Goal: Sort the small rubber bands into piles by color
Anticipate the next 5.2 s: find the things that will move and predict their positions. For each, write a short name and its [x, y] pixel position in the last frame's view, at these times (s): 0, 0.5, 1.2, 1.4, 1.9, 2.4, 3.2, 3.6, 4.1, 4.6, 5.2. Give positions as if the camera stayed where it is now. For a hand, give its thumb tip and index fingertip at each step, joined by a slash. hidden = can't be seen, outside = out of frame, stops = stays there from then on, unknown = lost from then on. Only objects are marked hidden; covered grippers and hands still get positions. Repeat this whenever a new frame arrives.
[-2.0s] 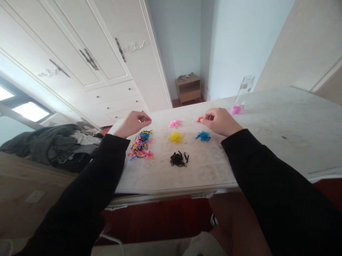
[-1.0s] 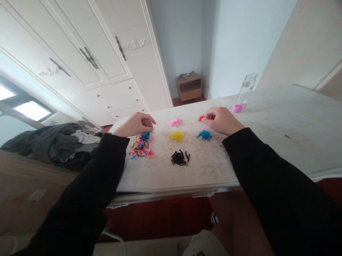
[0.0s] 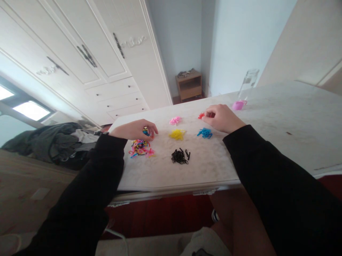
red rubber band: hidden hidden [161, 137] [160, 140] [160, 139] [178, 131] [203, 112] hidden hidden hidden hidden
yellow rubber band: hidden hidden hidden hidden hidden hidden hidden hidden [175, 127] [177, 129] [182, 130]
left hand: [153, 139]/[157, 137] [156, 136]/[158, 131] [162, 140]/[164, 135] [161, 144]/[165, 137] [157, 141]/[165, 137] [175, 137]/[175, 126] [175, 132]/[173, 119] [175, 128]/[170, 116] [177, 130]/[171, 117] [179, 133]/[174, 119] [179, 136]/[176, 121]
right hand: [204, 119]/[208, 123] [204, 119]/[208, 123] [204, 120]/[207, 124] [204, 120]/[208, 124] [204, 121]/[208, 125] [184, 131]/[183, 134] [205, 111]/[201, 114] [211, 111]/[208, 114] [186, 125]/[182, 125] [179, 132]/[177, 134] [183, 128]/[182, 132]

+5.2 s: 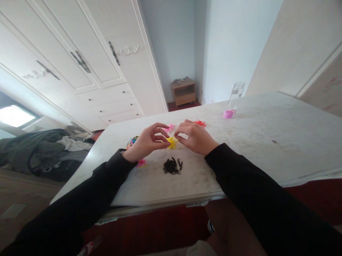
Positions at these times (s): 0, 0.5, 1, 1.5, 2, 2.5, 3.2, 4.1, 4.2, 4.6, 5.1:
pink rubber band: hidden [166, 133] [161, 129] [161, 128] hidden hidden hidden hidden hidden hidden hidden
left hand: [171, 145]/[168, 130] [167, 136]/[165, 128] [164, 131]/[156, 127] [160, 130]/[157, 127] [158, 135]/[162, 131] [148, 134]/[148, 134] [143, 144]/[146, 141] [140, 152]/[142, 147] [140, 153]/[143, 148] [141, 151]/[143, 147] [144, 152]/[146, 146]
right hand: [176, 137]/[174, 140] [176, 142]/[175, 143] [178, 140]/[178, 143] [179, 140]/[180, 143] stops

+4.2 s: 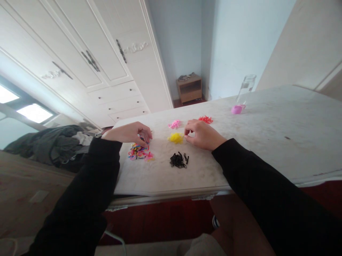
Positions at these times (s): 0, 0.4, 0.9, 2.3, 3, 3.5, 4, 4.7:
left hand: [147, 147]/[150, 143] [148, 146]/[150, 142] [151, 146]/[153, 141] [149, 148]/[153, 143] [148, 150]/[153, 144] [152, 145]/[154, 138] [155, 142]/[155, 140] [153, 144]/[154, 141]

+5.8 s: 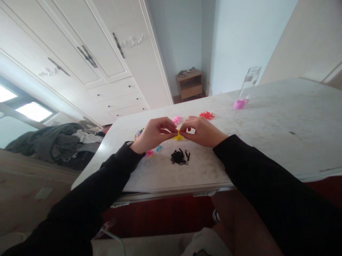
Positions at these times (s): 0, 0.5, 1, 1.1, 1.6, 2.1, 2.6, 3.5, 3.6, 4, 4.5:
blue rubber band: [159, 149] [159, 149] [159, 149] [159, 149] [159, 149] [159, 149] [159, 149] [159, 149] [158, 151] [164, 144] [172, 135]
red rubber band: hidden hidden [178, 130] [178, 131] [207, 110] hidden hidden hidden hidden hidden hidden
left hand: [178, 135]/[174, 129] [176, 128]/[170, 124] [177, 131]/[171, 126] [178, 132]/[172, 127] [175, 128]/[169, 124] [176, 129]/[169, 125] [178, 132]/[170, 126] [164, 149]/[159, 147] [163, 150]/[160, 147] [162, 150]/[161, 150] [174, 138]/[170, 137]
right hand: [180, 133]/[182, 137] [181, 134]/[182, 134] [177, 134]/[178, 135] [177, 134]/[178, 136] [208, 107]/[208, 111] [210, 109]/[211, 113] [185, 130]/[183, 132] unknown

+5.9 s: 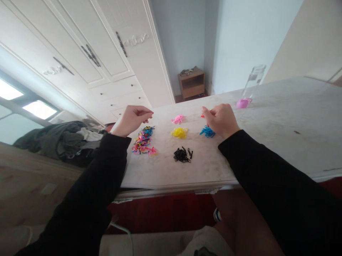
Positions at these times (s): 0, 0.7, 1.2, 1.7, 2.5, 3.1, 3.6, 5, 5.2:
black rubber band: hidden hidden hidden hidden hidden [147, 126] [159, 122] [181, 132] [180, 147]
left hand: [153, 116]/[153, 116] [151, 128]/[147, 128] unknown
right hand: [200, 108]/[206, 123] [203, 107]/[212, 122] [203, 108]/[212, 122] [202, 109]/[211, 122] [202, 110]/[211, 123] [201, 111]/[211, 123] [198, 113]/[209, 124] [184, 135]/[183, 137] [183, 148]/[182, 150]

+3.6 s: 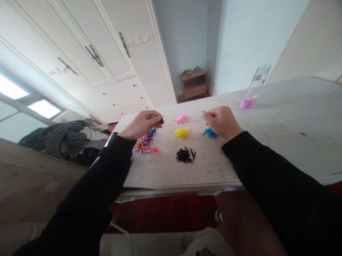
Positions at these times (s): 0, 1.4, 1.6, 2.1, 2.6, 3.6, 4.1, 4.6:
black rubber band: [162, 122] [184, 132] [183, 147] hidden hidden hidden hidden hidden
blue rubber band: hidden hidden hidden hidden hidden hidden [182, 130] [195, 113]
left hand: [164, 118]/[161, 120] [182, 127]/[177, 127] [182, 128]/[178, 128] [182, 130]/[182, 128] [183, 130]/[182, 128] [181, 127]/[178, 123] [183, 131]/[177, 130] [187, 151]/[187, 146]
right hand: [201, 113]/[212, 125] [187, 136]/[186, 138] [186, 148]/[185, 150] [183, 140]/[185, 140] [189, 127]/[188, 130] [191, 124]/[191, 130] [184, 130]/[182, 133] [200, 116]/[201, 120]

